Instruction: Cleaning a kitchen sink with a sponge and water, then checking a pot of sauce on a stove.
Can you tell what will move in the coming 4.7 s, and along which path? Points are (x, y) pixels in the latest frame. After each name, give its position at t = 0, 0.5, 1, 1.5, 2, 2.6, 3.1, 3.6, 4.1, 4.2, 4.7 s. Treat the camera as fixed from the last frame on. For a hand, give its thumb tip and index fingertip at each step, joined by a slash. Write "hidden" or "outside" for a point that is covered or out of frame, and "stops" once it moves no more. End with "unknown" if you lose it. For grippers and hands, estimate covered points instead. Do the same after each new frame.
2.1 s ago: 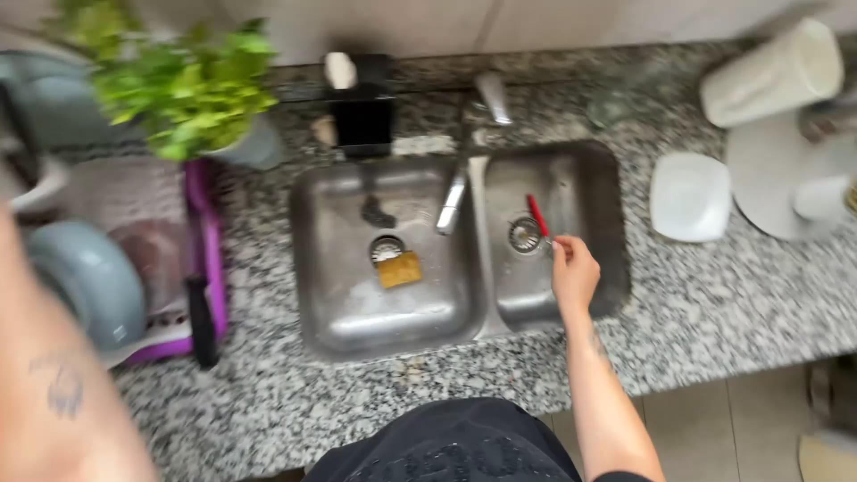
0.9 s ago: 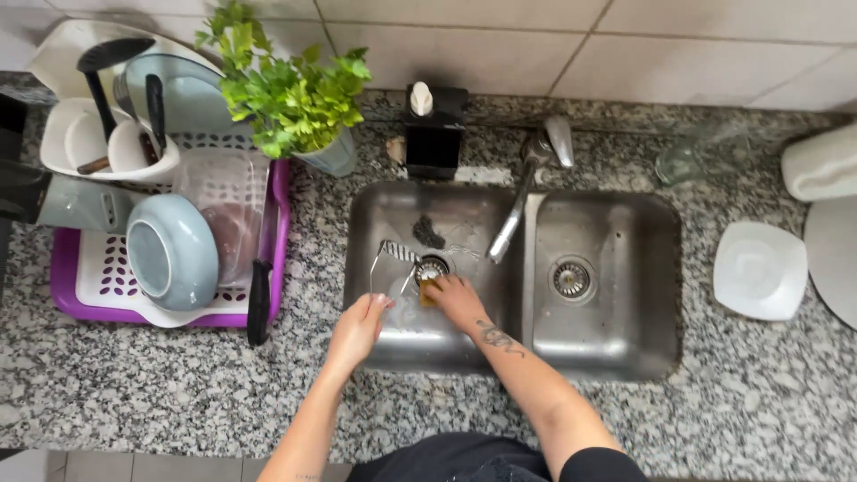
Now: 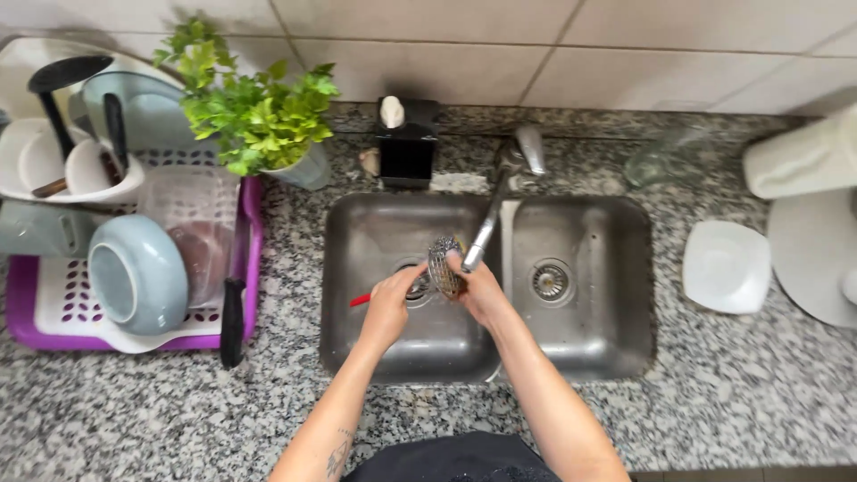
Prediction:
red-handled potato masher: (412, 277) (452, 276) (407, 294) (439, 275) (437, 280) (433, 281) (436, 265) (433, 274) (434, 279) (433, 269) (428, 296)
yellow sponge: (454, 272) (497, 239) (448, 253) (459, 249) (450, 257) (448, 268) (450, 293) (439, 290) (448, 272) (450, 288) (492, 280)
steel wool scourer: (442, 254) hidden hidden hidden hidden hidden hidden hidden hidden hidden (475, 290)
left hand: (401, 292)/(426, 265) (457, 273)/(460, 271) (412, 240)/(453, 238) (435, 239)/(454, 227) (436, 249)/(455, 234) (424, 251)/(446, 237) (421, 252)/(436, 228) (433, 262)/(452, 244) (434, 257)/(450, 238) (427, 253)/(443, 230) (425, 265)/(439, 271)
right hand: (447, 250)/(452, 249) (478, 257)/(486, 246) (440, 274)/(447, 257) (452, 264)/(456, 253) (436, 288)/(444, 278) (446, 271)/(446, 259) (458, 290)/(452, 281) (467, 263)/(466, 251) (457, 283)/(454, 269) (461, 289)/(455, 275) (479, 282)/(482, 273)

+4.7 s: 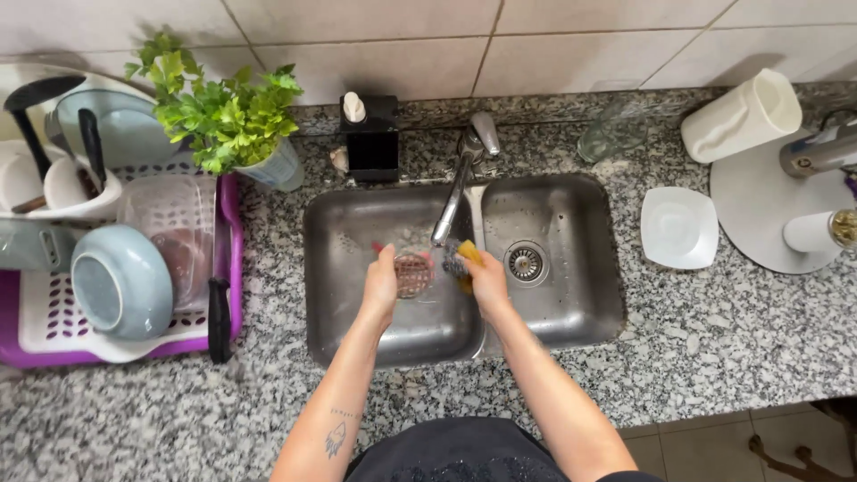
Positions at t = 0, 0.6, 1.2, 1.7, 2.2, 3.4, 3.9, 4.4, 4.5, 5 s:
red-handled potato masher: (408, 270) (392, 257) (409, 240) (420, 235) (412, 247) (411, 261) (394, 283) (391, 270) (393, 279) (431, 254)
yellow sponge: (469, 254) (440, 273) (412, 291) (410, 257) (404, 272) (427, 277) (411, 259) (423, 259) (426, 259) (440, 260)
steel wool scourer: (454, 265) (412, 263) hidden hidden hidden (425, 259) hidden hidden hidden (408, 244)
left hand: (402, 240)/(417, 248) (367, 245)/(371, 251) (387, 254)/(437, 260) (381, 241)/(415, 227) (371, 242)/(409, 234) (416, 302)/(382, 293) (393, 325)/(384, 323) (389, 324)/(371, 318) (382, 335)/(360, 325) (388, 232)/(388, 229)
right hand: (457, 257)/(459, 249) (376, 263)/(387, 263) (427, 294)/(410, 278) (419, 269)/(418, 266) (412, 268)/(408, 262) (435, 240)/(416, 251) (401, 209)/(404, 236) (391, 210)/(398, 234) (415, 194)/(417, 217) (459, 262)/(471, 264)

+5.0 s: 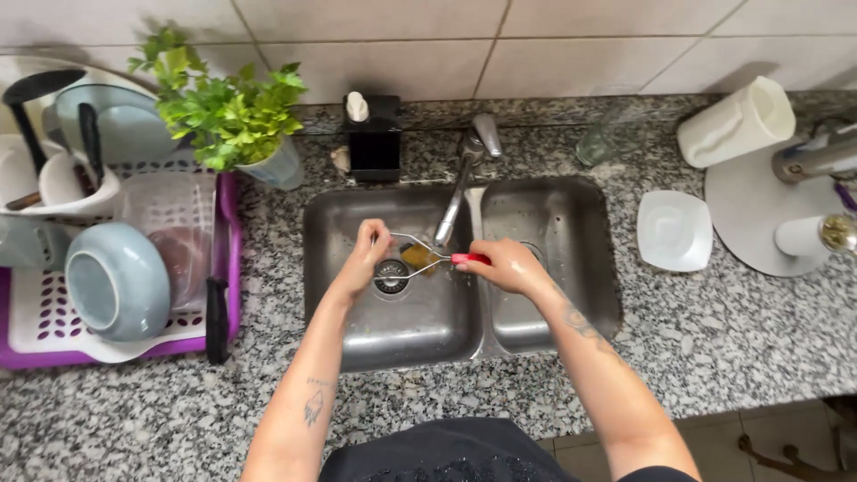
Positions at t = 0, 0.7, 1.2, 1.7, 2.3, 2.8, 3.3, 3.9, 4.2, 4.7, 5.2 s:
red-handled potato masher: (428, 257) (474, 270) (449, 263) (467, 275) (468, 268) (468, 266) (460, 291) (463, 288) (450, 280) (445, 265) (419, 230)
left hand: (386, 235)/(386, 233) (444, 222)/(461, 230) (423, 225)/(433, 222) (437, 240)/(454, 225) (428, 223)/(455, 232) (419, 239)/(416, 268) (431, 257)/(436, 244) (444, 257)/(456, 236) (445, 248)/(451, 239) (441, 240)/(432, 241) (459, 247)/(445, 267)
right hand: (458, 265)/(469, 267) (516, 310)/(507, 289) (464, 278)/(467, 283) (492, 298)/(497, 295) (491, 287)/(496, 285) (490, 282)/(484, 293) (474, 294)/(469, 314) (475, 296)/(473, 316) (466, 295)/(465, 317) (456, 271)/(452, 291) (457, 264)/(459, 262)

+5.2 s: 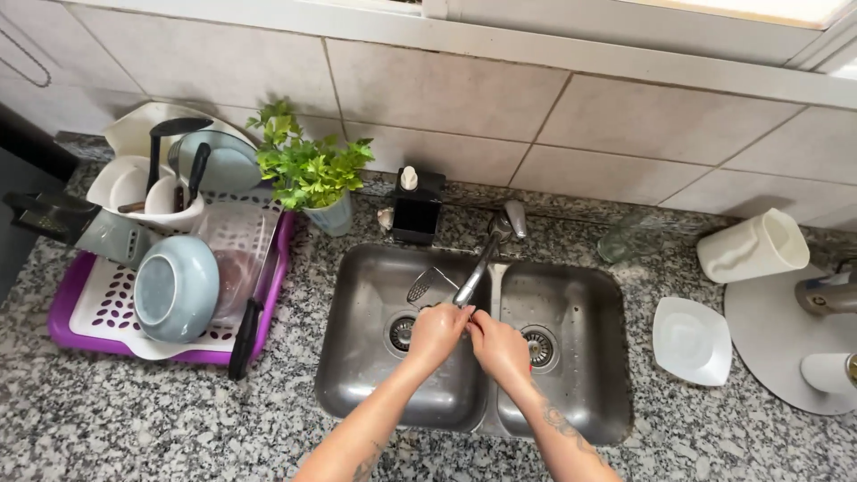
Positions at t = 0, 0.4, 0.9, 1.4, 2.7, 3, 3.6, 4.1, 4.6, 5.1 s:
red-handled potato masher: (442, 291) (454, 336) (458, 316) (414, 305) (146, 184) (162, 179) stops
yellow sponge: (447, 327) (447, 327) (447, 327) (447, 327) (447, 327) (447, 327) (442, 367) (364, 346) (451, 332) (462, 316)
steel wool scourer: hidden hidden hidden hidden (421, 311) (421, 311) hidden hidden (447, 332) hidden
round metal drain strainer: (406, 333) (406, 333) (406, 333) (406, 333) (406, 333) (406, 333) (412, 330) (360, 312) (430, 320) (436, 308)
left hand: (476, 311)/(460, 329) (436, 285)/(448, 291) (428, 293)/(443, 295) (399, 283)/(408, 274) (108, 130)/(143, 147) unknown
right hand: (471, 327)/(473, 326) (464, 354)/(463, 352) (474, 338)/(475, 329) (421, 302)/(424, 316) (425, 385)/(425, 382) (426, 346)/(428, 329) (449, 365)/(441, 356) (364, 342)/(358, 338) (448, 311)/(451, 305) (436, 293)/(449, 299)

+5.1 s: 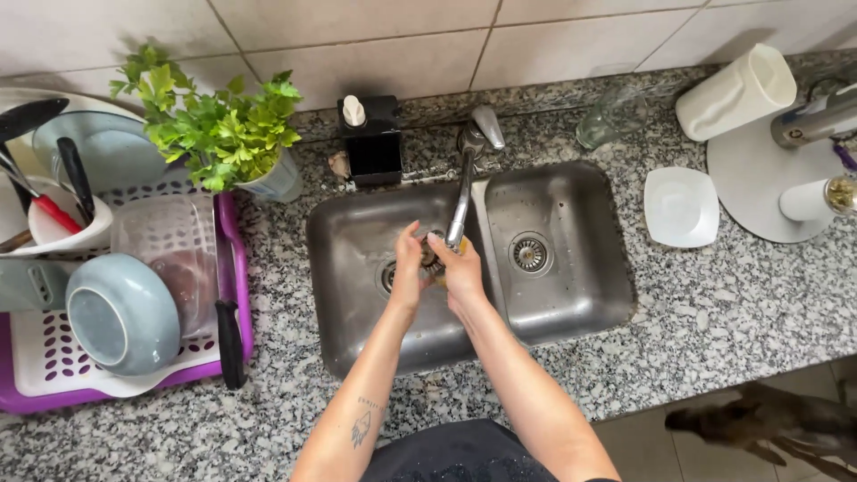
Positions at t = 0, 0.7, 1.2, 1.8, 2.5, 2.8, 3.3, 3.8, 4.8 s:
yellow sponge: (457, 250) (427, 274) (461, 282) (425, 329) (390, 356) (439, 229) (391, 319) (431, 249) hidden
steel wool scourer: hidden hidden (453, 294) (416, 339) (386, 365) (429, 232) (424, 244) (419, 255) hidden
round metal drain strainer: (430, 254) (427, 253) (426, 260) (355, 309) (351, 328) (354, 331) (352, 345) (360, 337) hidden
left hand: (411, 234)/(416, 226) (421, 236)/(440, 231) (421, 235)/(433, 241) (349, 281)/(364, 287) (339, 301)/(361, 303) (344, 308)/(365, 310) (338, 322)/(361, 321) (346, 309)/(370, 313) (437, 254)/(438, 262)
right hand: (426, 239)/(440, 240) (431, 269)/(427, 270) (446, 287)/(448, 277) (419, 346)/(419, 338) (390, 362)/(382, 352) (437, 238)/(435, 225) (386, 327)/(381, 322) (420, 269)/(420, 258) (468, 229)/(463, 241)

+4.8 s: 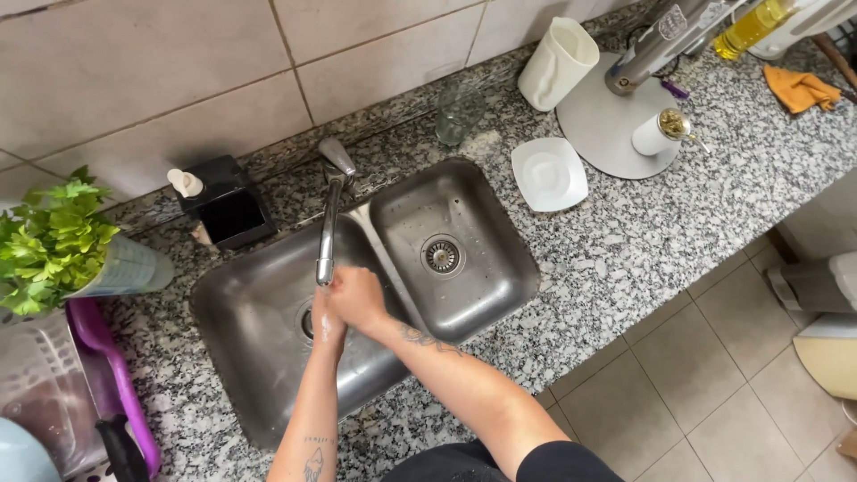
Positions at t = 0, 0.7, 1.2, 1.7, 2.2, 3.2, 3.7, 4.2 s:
round metal drain strainer: hidden (339, 301) (315, 323) stops
white square bowl: (549, 174) (549, 174) (549, 174) (549, 174) (549, 174) (550, 173) (383, 268) (356, 295)
left hand: (336, 290)/(342, 298) (314, 360)/(314, 359) (305, 395)/(310, 395) (308, 396)/(313, 397) (309, 398)/(313, 398) (342, 373)/(346, 372) (342, 322)/(332, 312) (319, 335)/(317, 327)
right hand: (333, 264)/(336, 275) (347, 296)/(353, 295) (324, 314)/(330, 313) (325, 313)/(332, 312) (334, 317)/(339, 315) (553, 200)/(543, 218) (426, 274)/(428, 277) (384, 297)/(391, 301)

